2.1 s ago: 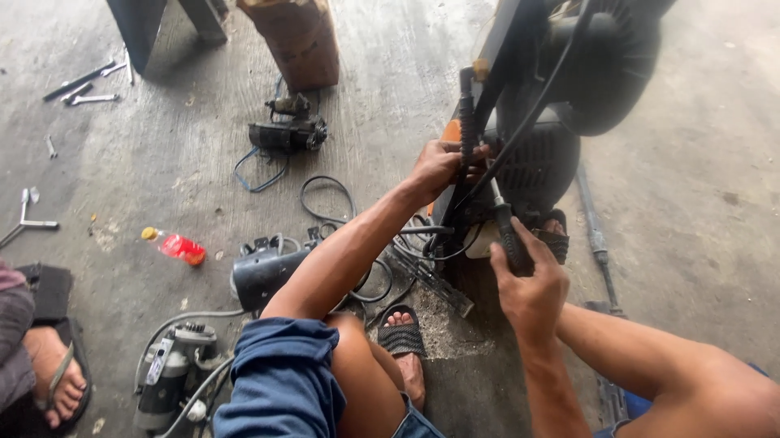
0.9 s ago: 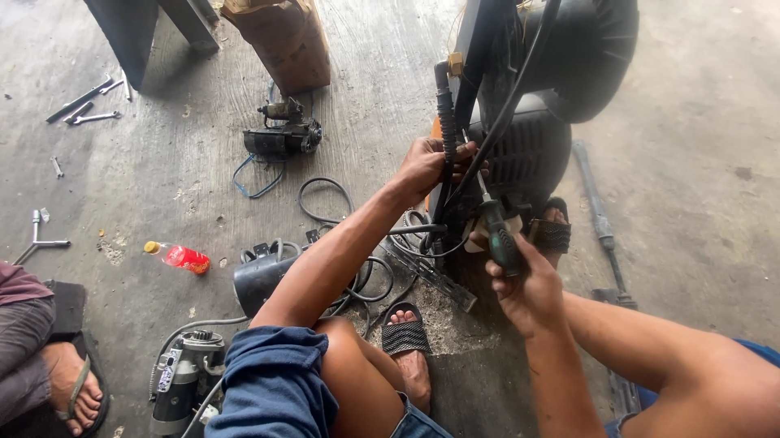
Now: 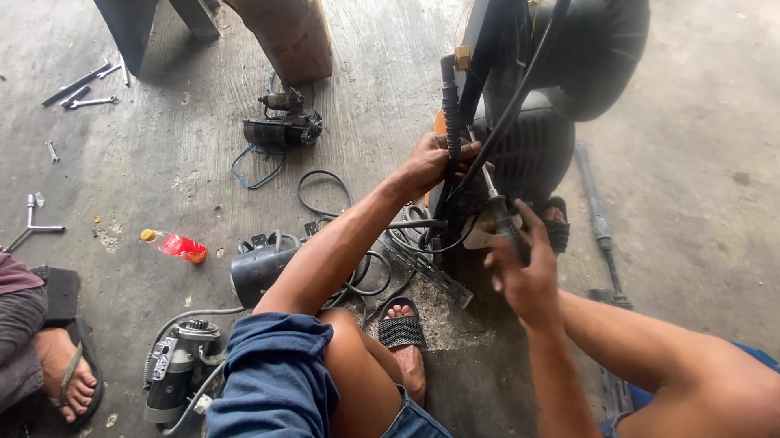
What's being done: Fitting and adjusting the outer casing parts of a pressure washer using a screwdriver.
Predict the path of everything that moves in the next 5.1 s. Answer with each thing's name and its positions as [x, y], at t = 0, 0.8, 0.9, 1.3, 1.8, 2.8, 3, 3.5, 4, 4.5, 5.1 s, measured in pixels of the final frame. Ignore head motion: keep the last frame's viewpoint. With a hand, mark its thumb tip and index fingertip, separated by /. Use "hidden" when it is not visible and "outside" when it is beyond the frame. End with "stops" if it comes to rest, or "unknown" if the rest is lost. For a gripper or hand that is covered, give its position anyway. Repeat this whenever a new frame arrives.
screwdriver with dark green handle: [500, 212] [507, 213] [506, 213] [508, 212] [505, 210] [512, 211] [509, 214] [512, 214] [519, 222] [523, 222] [514, 220]
left hand: [480, 143]/[474, 158] [447, 131]/[441, 142] [448, 133]/[438, 143] [451, 133]/[439, 141] [449, 133]/[439, 139] [450, 133]/[441, 141] stops
right hand: [501, 237]/[516, 206] [520, 230]/[528, 209] [500, 235]/[540, 213] [500, 236]/[545, 213] [508, 234]/[547, 209] [518, 229]/[546, 209] [525, 233]/[552, 209] [518, 233]/[553, 205] [532, 245]/[548, 224] [537, 248]/[542, 230] [529, 246]/[531, 229]

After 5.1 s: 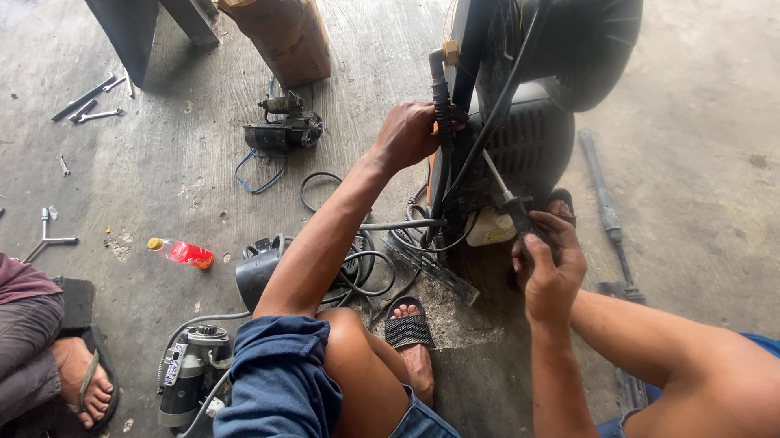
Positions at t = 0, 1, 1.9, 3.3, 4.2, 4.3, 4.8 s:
screwdriver with dark green handle: [516, 209] [517, 210] [518, 221] [538, 243] [535, 222] [542, 236] [564, 271]
left hand: [453, 124]/[437, 133] [465, 128]/[455, 125] [445, 134]/[444, 135] [533, 256]/[532, 240] [529, 198]/[531, 189] [541, 204]/[539, 201] [575, 238]/[566, 239]
right hand: [532, 236]/[534, 218] [532, 237]/[536, 219] [521, 253]/[525, 218] [497, 265]/[506, 269] [662, 292]/[663, 282] [713, 289]/[713, 281] outside

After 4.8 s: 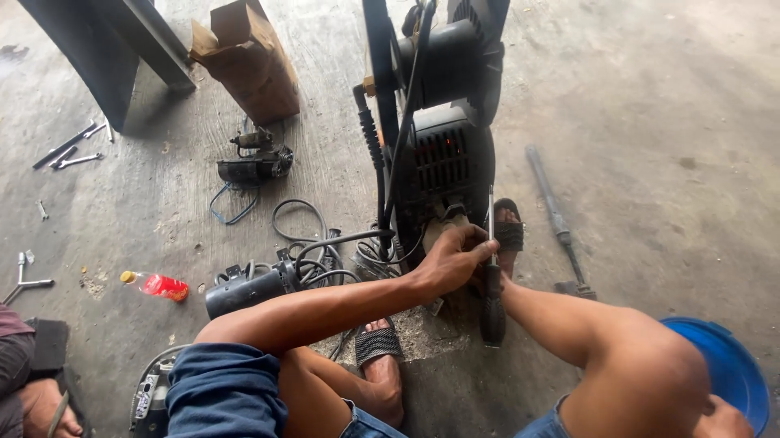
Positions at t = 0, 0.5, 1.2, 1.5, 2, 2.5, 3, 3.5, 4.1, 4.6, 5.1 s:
screwdriver with dark green handle: [491, 273] [492, 245] [536, 189] [525, 183] [506, 186] [505, 186] [508, 187] [508, 187] [505, 189] [509, 189] [516, 185]
left hand: [494, 241]/[492, 243] [490, 218]/[490, 224] [532, 171]/[527, 175] [519, 166]/[522, 167] [499, 161]/[503, 158] [499, 162]/[502, 159] [504, 161]/[505, 158] [506, 161]/[507, 160] [501, 161]/[497, 168] [499, 158]/[492, 168] [513, 164]/[506, 164]
right hand: [756, 323]/[758, 315] [708, 341]/[719, 336] [552, 215]/[548, 191] [543, 208]/[534, 183] [520, 209]/[515, 182] [519, 205]/[515, 180] [532, 204]/[515, 183] [535, 204]/[513, 186] [537, 202]/[511, 197] [538, 201]/[516, 190] [538, 196]/[521, 189]

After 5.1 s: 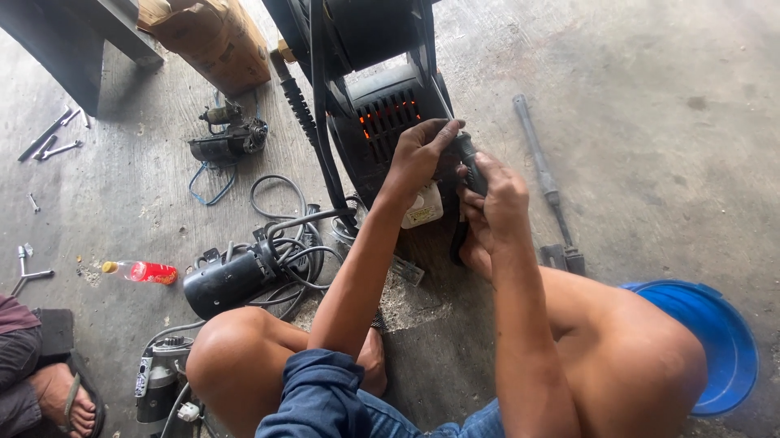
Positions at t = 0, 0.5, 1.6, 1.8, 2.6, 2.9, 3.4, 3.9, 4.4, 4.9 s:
left hand: [458, 122]/[457, 122] [454, 122]/[455, 123] [467, 121]/[471, 127] [469, 121]/[475, 127] [459, 116]/[466, 121] [452, 120]/[461, 122] [454, 115]/[460, 117] [454, 109]/[462, 114] stops
right hand: [486, 157]/[470, 151] [472, 165]/[486, 144] [507, 165]/[484, 179] [476, 184]/[490, 154] [461, 181]/[504, 139] [481, 178]/[480, 161] [504, 166]/[487, 167] [495, 164]/[489, 165] [485, 171]/[498, 157] [473, 170]/[500, 148]

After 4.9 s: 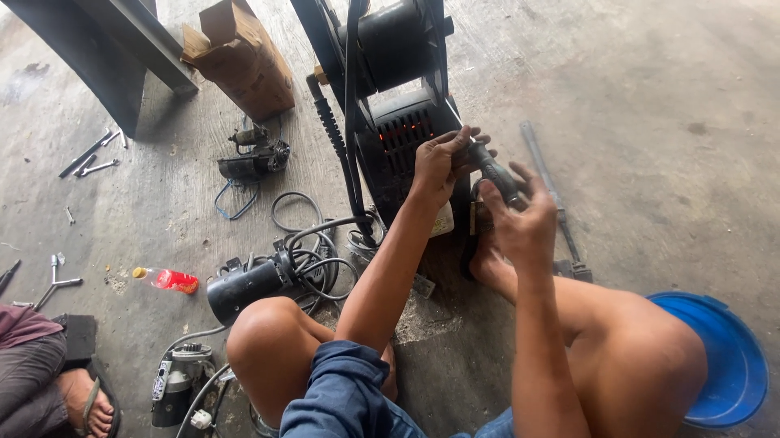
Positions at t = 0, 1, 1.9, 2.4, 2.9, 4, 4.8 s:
right hand: [484, 180]/[509, 163] [485, 193]/[503, 165] [501, 172]/[520, 161] [492, 180]/[501, 185] [497, 181]/[514, 158] [481, 185]/[529, 151] [506, 173]/[507, 175]

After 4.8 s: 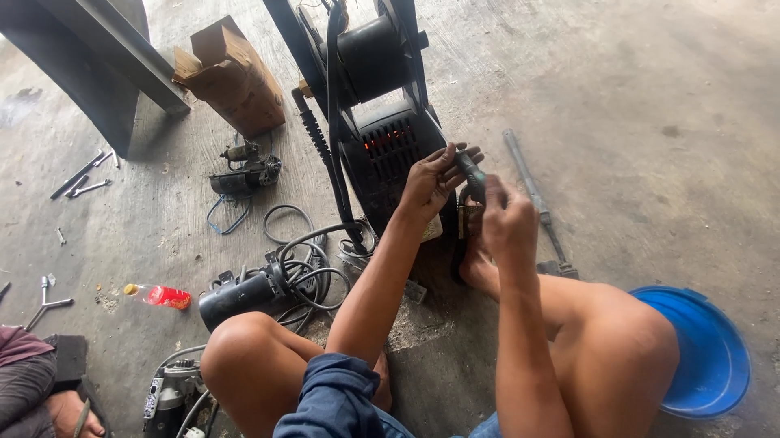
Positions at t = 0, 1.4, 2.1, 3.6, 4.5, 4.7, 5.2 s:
screwdriver with dark green handle: [466, 164] [474, 169] [473, 172] [474, 180] hidden hidden hidden
left hand: [450, 142]/[462, 141] [463, 163]/[476, 156] [457, 163]/[459, 155] [461, 166]/[467, 148] [473, 198]/[475, 178] [475, 209]/[474, 188] [470, 234]/[470, 213]
right hand: [485, 177]/[488, 180] [475, 194]/[490, 174] [469, 197]/[488, 164] [459, 134]/[467, 114] [435, 116]/[439, 113] [432, 117]/[435, 113] [430, 121]/[442, 112]

